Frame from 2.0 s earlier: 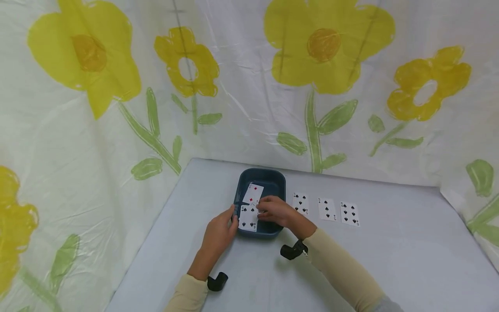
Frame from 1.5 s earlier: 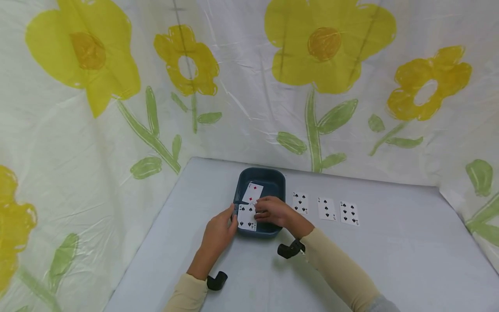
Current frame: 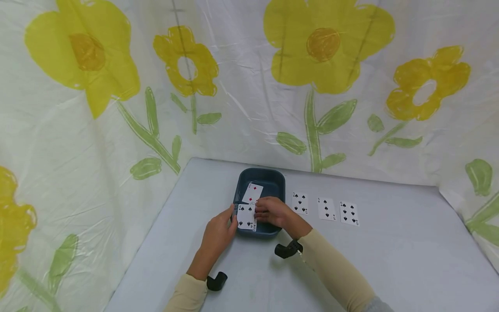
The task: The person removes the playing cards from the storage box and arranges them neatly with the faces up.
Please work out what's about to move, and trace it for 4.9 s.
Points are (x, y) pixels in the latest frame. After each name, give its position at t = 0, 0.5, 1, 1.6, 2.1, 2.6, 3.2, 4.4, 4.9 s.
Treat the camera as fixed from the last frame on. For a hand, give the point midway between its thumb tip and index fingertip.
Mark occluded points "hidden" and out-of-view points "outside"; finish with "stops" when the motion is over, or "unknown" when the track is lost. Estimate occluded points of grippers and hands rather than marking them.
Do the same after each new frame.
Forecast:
four of spades playing card: (246, 217) (245, 216) (245, 216) (245, 215) (249, 210) (257, 208) (277, 204) (333, 210) (356, 213)
right hand: (253, 203) (250, 207) (247, 209) (246, 209) (250, 204) (257, 200) (276, 197) (334, 201) (358, 203)

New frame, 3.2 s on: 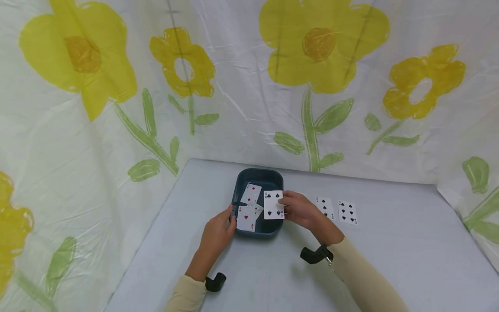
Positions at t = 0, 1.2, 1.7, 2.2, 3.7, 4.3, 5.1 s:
four of spades playing card: (274, 205) (330, 210) (353, 212) (365, 214) (376, 218) (371, 221) (371, 221)
right hand: (274, 197) (332, 200) (356, 202) (369, 204) (384, 212) (384, 209) (348, 190)

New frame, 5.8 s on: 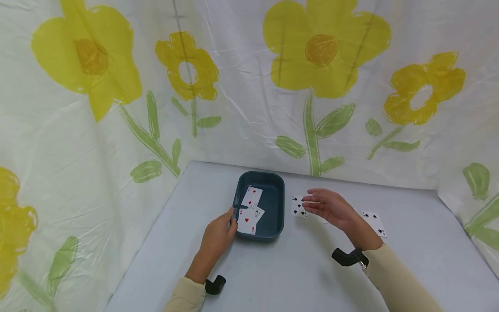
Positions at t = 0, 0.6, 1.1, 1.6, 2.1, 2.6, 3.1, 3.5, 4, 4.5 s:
ace of hearts playing card: (246, 220) (246, 220) (246, 220) (246, 220) (246, 220) (245, 220) (244, 218) (245, 218) (243, 216) (247, 208)
right hand: (307, 193) (276, 198) (261, 202) (253, 207) (251, 209) (252, 208) (252, 206) (248, 211) (245, 215) (250, 209)

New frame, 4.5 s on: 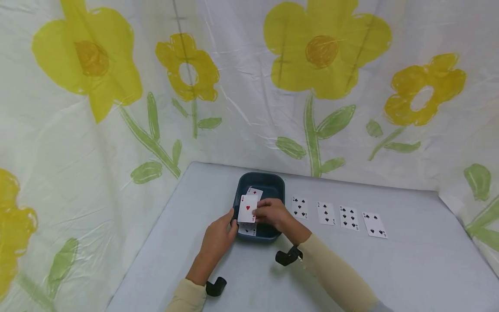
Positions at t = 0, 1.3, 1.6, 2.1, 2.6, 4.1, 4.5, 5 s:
ace of hearts playing card: (248, 209) (297, 219) (301, 230) (302, 235) (300, 242) stops
right hand: (250, 210) (300, 222) (303, 232) (303, 236) (308, 235) (272, 206) (261, 211) (255, 210)

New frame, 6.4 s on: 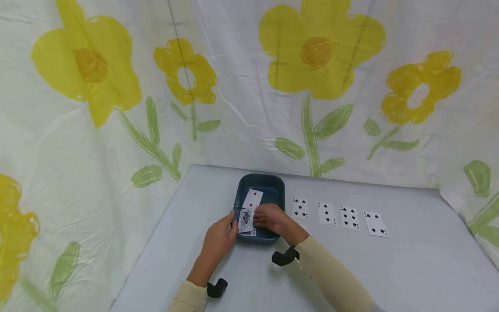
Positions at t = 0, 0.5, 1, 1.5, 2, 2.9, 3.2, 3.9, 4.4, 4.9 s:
joker playing card: (246, 220) (245, 220) (245, 218) (248, 216) (265, 214) (310, 232) (326, 240) stops
right hand: (251, 212) (247, 216) (247, 216) (251, 212) (268, 211) (313, 230) (328, 238) (336, 241) (342, 243) (338, 226)

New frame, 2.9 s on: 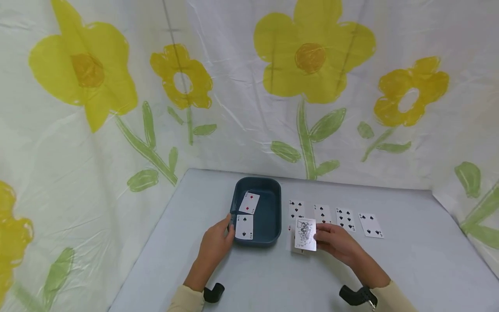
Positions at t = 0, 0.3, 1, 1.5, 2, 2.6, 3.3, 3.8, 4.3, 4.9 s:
joker playing card: (306, 234) (321, 242) (328, 245) (324, 243) stops
right hand: (309, 232) (324, 240) (332, 243) (337, 244) (334, 228) (298, 210) (260, 211) (251, 217) stops

